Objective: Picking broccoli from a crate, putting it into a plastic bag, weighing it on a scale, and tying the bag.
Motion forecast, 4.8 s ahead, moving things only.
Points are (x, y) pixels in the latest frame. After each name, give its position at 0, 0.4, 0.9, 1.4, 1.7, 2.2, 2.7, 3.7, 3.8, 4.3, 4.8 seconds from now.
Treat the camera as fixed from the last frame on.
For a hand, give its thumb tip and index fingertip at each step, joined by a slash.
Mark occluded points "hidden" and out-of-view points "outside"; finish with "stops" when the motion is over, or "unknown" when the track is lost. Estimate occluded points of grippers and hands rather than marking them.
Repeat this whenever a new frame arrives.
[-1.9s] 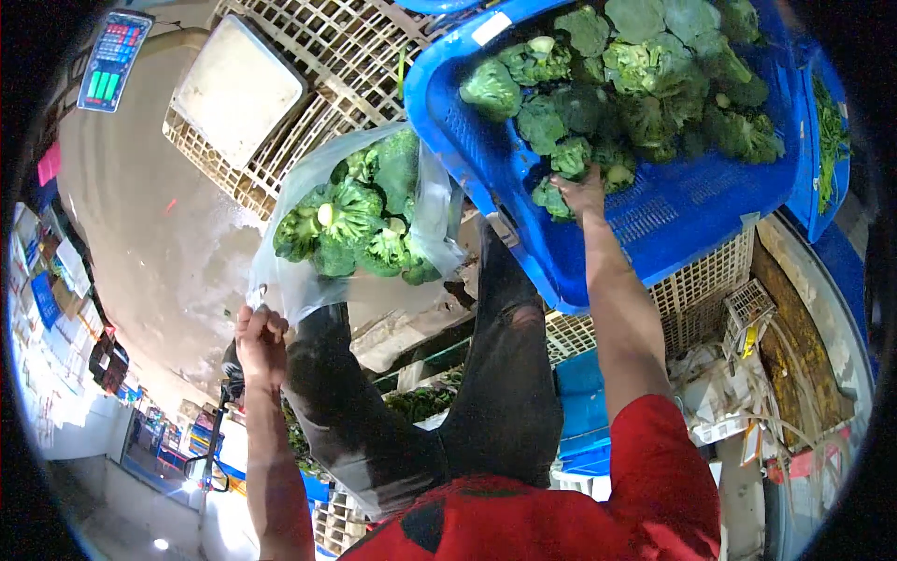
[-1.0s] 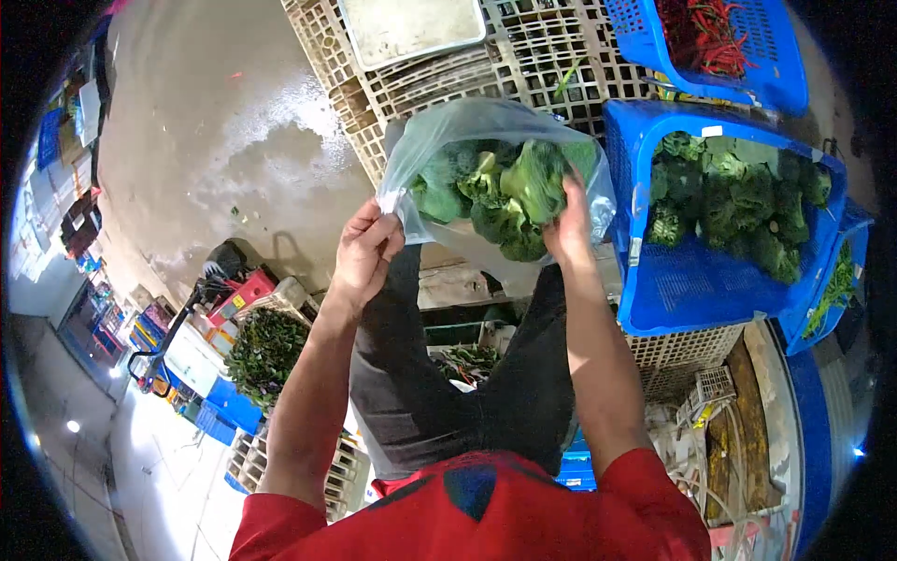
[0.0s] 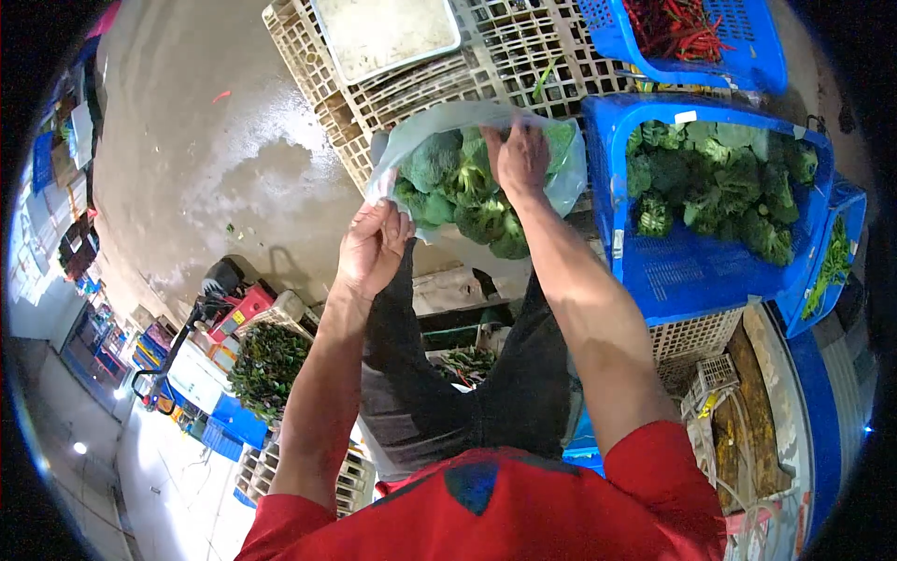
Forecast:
translucent plastic bag: (476, 182) (480, 176) (461, 182) (467, 176) (447, 172) (458, 172) (469, 178) (349, 68) (332, 45) (359, 6) (341, 15)
broccoli head: (502, 156) (501, 149) (461, 143) (476, 142) hidden hidden hidden (262, 19) (250, 1) outside outside
left hand: (377, 199)/(392, 172) (377, 201)/(391, 189) (357, 234)/(365, 239) (370, 221)/(376, 226) (359, 216)/(363, 221) (342, 213)/(357, 221) (369, 231)/(375, 244) (135, 177)/(145, 180) (133, 151)/(143, 152) (194, 62)/(199, 67) (240, 109)/(219, 111)
right hand: (486, 128)/(517, 112) (548, 210)/(548, 210) (558, 245)/(551, 248) (543, 243)/(536, 251) (569, 246)/(558, 251) (572, 239)/(568, 250) (566, 243)/(559, 253) (486, 7)/(472, 19) outside outside (530, 29)/(526, 26)

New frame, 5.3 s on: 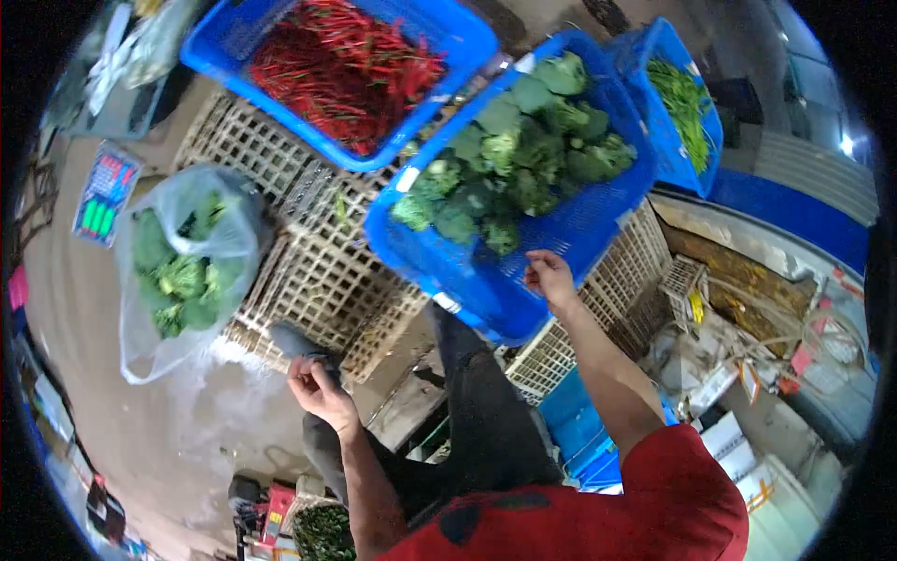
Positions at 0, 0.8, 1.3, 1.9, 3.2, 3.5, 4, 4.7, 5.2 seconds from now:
translucent plastic bag: (189, 264) (189, 264) (189, 264) (203, 242) (208, 243) (208, 242) (202, 250) (210, 244) (217, 236)
broccoli head: (603, 158) (624, 160) (620, 156) (182, 320) (209, 328) (194, 320) (193, 319) (210, 328) (180, 325)
left hand: (315, 371)/(304, 363) (364, 418)/(336, 404) (354, 415)/(332, 406) (149, 343)/(155, 350) (181, 355)/(188, 362) (169, 356)/(178, 358) (149, 358)/(157, 358) (171, 346)/(174, 345) (134, 338)/(138, 336)
right hand: (532, 259)/(527, 255) (587, 141)/(605, 110) (621, 171)/(625, 159) (204, 317)/(215, 273) (235, 344)/(216, 306) (208, 324)/(188, 291) (210, 332)/(200, 286) (240, 324)/(219, 289) (207, 221)/(214, 206)

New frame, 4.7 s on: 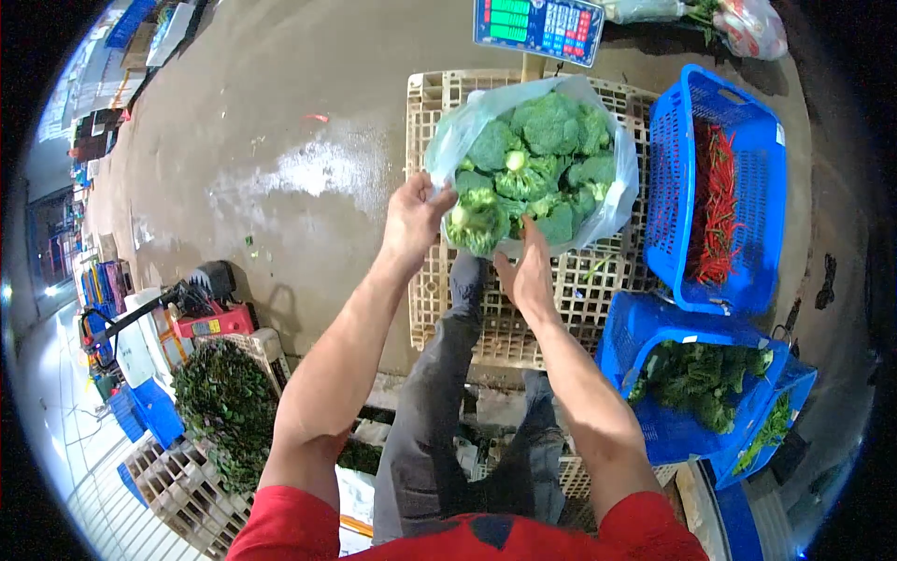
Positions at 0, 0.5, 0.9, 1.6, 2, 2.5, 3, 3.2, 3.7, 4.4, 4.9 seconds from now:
translucent plastic bag: (533, 168) (539, 170) (534, 170) (534, 165) (539, 171) (535, 163) (534, 165) (534, 165) (514, 234) (482, 337) (480, 337)
broccoli head: (551, 125) (562, 128) (552, 125) (548, 119) (548, 119) (548, 119) (548, 119) (548, 119) (542, 209) (499, 305) (499, 305)
broccoli head: (478, 222) (497, 200) (480, 210) (473, 221) (479, 212) (577, 170) (576, 174) (576, 174) (585, 299) (508, 363) (481, 363)
left hand: (455, 192)/(452, 194) (432, 132)/(436, 137) (431, 150)/(431, 156) (443, 180)/(439, 175) (448, 173)/(445, 173) (455, 181)/(450, 172) (464, 196)/(445, 176) (464, 188)/(449, 176) (333, 252)/(343, 271) (394, 363)/(405, 351) (402, 376)/(410, 349)
right hand: (507, 256)/(529, 217) (612, 192)/(621, 191) (621, 186)/(617, 188) (578, 227)/(624, 200) (485, 224)/(492, 192) (576, 198)/(612, 173) (617, 250)/(665, 228) (614, 211)/(648, 197) (674, 315)/(660, 334) (507, 403)/(521, 388) (485, 376)/(504, 360)

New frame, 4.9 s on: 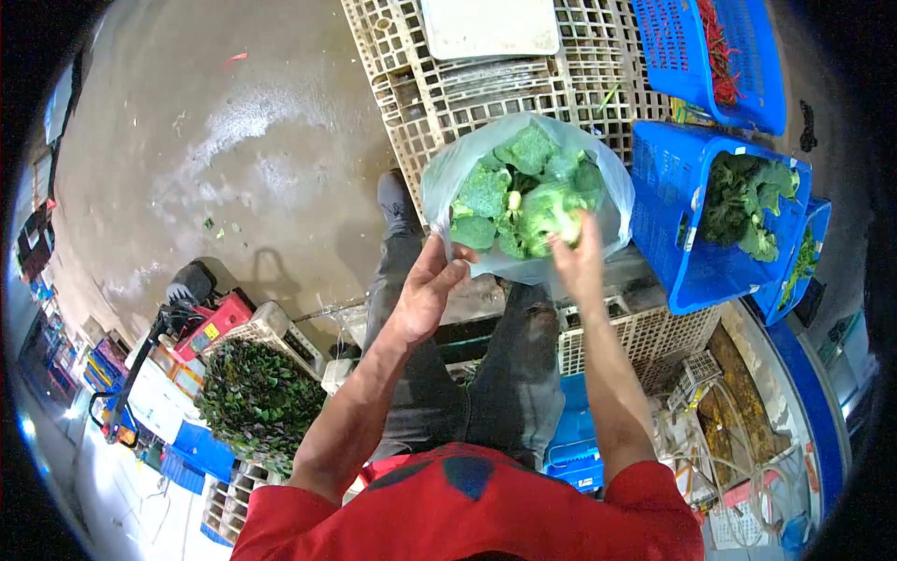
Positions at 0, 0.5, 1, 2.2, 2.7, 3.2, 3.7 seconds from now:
translucent plastic bag: (526, 196) (555, 202) (531, 201) (524, 181) (529, 182) (533, 168) (535, 170)
left hand: (467, 261)/(462, 223) (480, 266)/(490, 250) (456, 252)/(459, 247) (534, 203)/(517, 206) (516, 181)/(513, 194) (512, 160)/(499, 170) (506, 182)/(516, 189)
right hand: (556, 235)/(572, 210) (508, 264)/(511, 235) (553, 239)/(562, 227) (532, 186)/(525, 154) (543, 210)/(537, 208) (575, 238)/(580, 231) (577, 220)/(569, 211)

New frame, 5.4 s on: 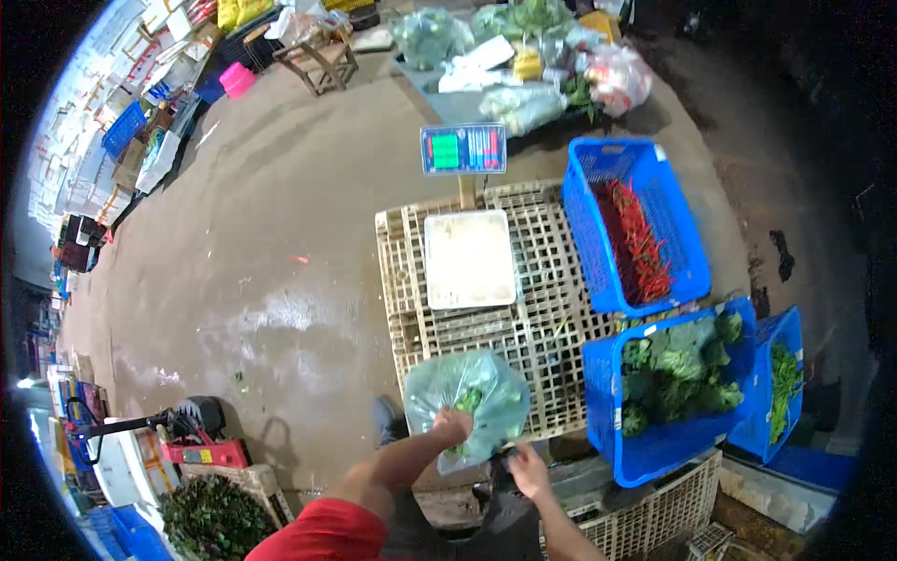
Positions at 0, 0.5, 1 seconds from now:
translucent plastic bag: (467, 404) (382, 411) (255, 356)
left hand: (462, 429)/(460, 427) (374, 424)/(381, 419) (243, 364)/(243, 368)
right hand: (513, 459)/(514, 446) (566, 533)/(577, 523) (484, 443)/(483, 448)

